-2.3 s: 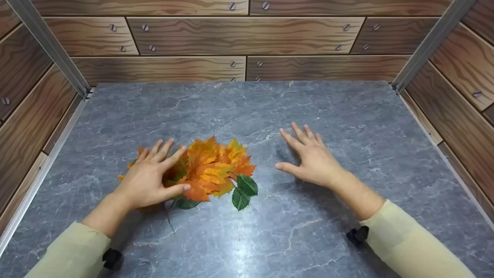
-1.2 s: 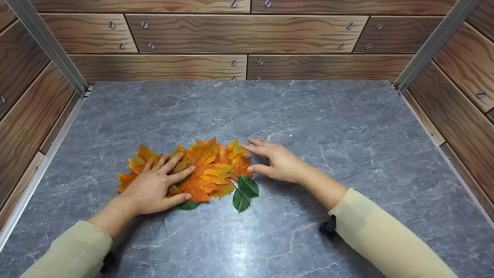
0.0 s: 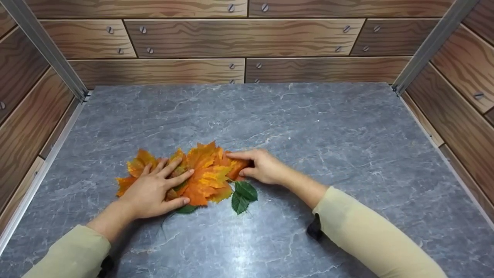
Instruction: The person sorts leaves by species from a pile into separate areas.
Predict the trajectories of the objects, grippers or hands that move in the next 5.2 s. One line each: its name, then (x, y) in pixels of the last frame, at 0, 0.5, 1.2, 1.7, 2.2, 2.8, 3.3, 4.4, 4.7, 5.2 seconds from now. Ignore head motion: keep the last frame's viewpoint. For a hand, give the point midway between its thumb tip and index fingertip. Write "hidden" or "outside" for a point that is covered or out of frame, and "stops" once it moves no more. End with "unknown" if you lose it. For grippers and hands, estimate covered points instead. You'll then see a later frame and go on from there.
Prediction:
orange maple leaf: (232, 164) (232, 146) (270, 113) (310, 98) (329, 105) (324, 114) stops
right hand: (241, 167) (252, 152) (297, 116) (335, 105) (348, 111) (349, 120) (347, 123) (327, 141) unknown

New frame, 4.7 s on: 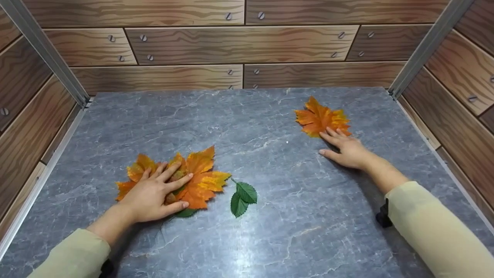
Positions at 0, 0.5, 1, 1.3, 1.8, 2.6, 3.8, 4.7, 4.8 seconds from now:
orange maple leaf: (140, 174) (140, 174) (140, 174) (140, 174) (140, 174) (149, 187) (145, 176) (143, 172) (143, 172)
left hand: (200, 191) (197, 187) (179, 171) (154, 162) (131, 164) (150, 179) (149, 172) (145, 168) (144, 167)

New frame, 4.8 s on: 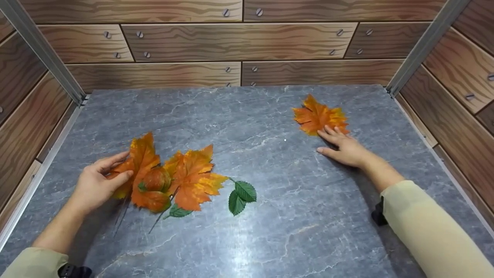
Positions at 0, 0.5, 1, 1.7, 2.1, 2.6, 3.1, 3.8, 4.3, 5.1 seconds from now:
orange maple leaf: (140, 171) (138, 168) (133, 158) (119, 134) (153, 106) (227, 77) (263, 88) (272, 110) (272, 117) (269, 118)
left hand: (142, 166) (140, 163) (138, 160) (125, 139) (155, 112) (226, 85) (262, 92) (273, 111) (273, 118) (268, 120)

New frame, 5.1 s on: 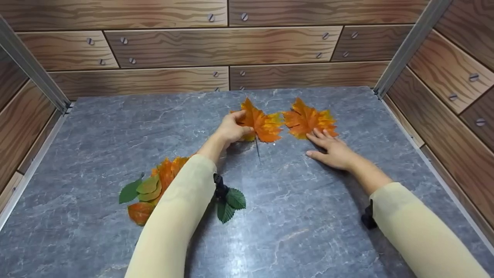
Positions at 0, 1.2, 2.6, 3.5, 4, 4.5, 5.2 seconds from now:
orange maple leaf: (168, 171) (168, 171) (168, 171) (171, 188) (172, 188) (173, 190) (166, 189)
left hand: (257, 124) (229, 116) (180, 161) (181, 170) (183, 172) (179, 172) (176, 167)

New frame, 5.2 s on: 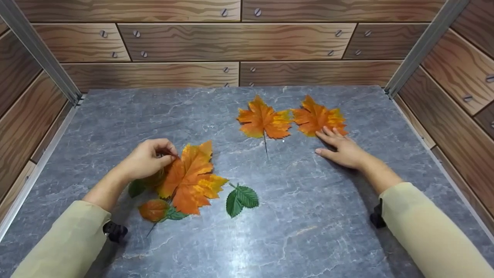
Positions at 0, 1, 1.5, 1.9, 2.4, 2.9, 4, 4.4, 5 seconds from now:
orange maple leaf: (191, 178) (183, 154) (187, 138) (192, 117) (203, 100) (211, 110) (209, 120) (209, 124) (210, 125)
left hand: (186, 161) (185, 150) (187, 140) (191, 121) (205, 102) (211, 110) (209, 119) (209, 122) (206, 119)

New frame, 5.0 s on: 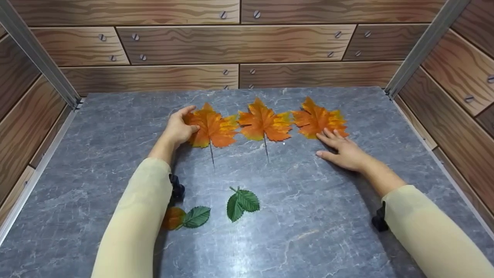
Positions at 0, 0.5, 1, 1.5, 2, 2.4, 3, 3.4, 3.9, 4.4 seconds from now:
left hand: (206, 122) (201, 115) (197, 103) (187, 113) (160, 144) (146, 171) (153, 184) (153, 188) stops

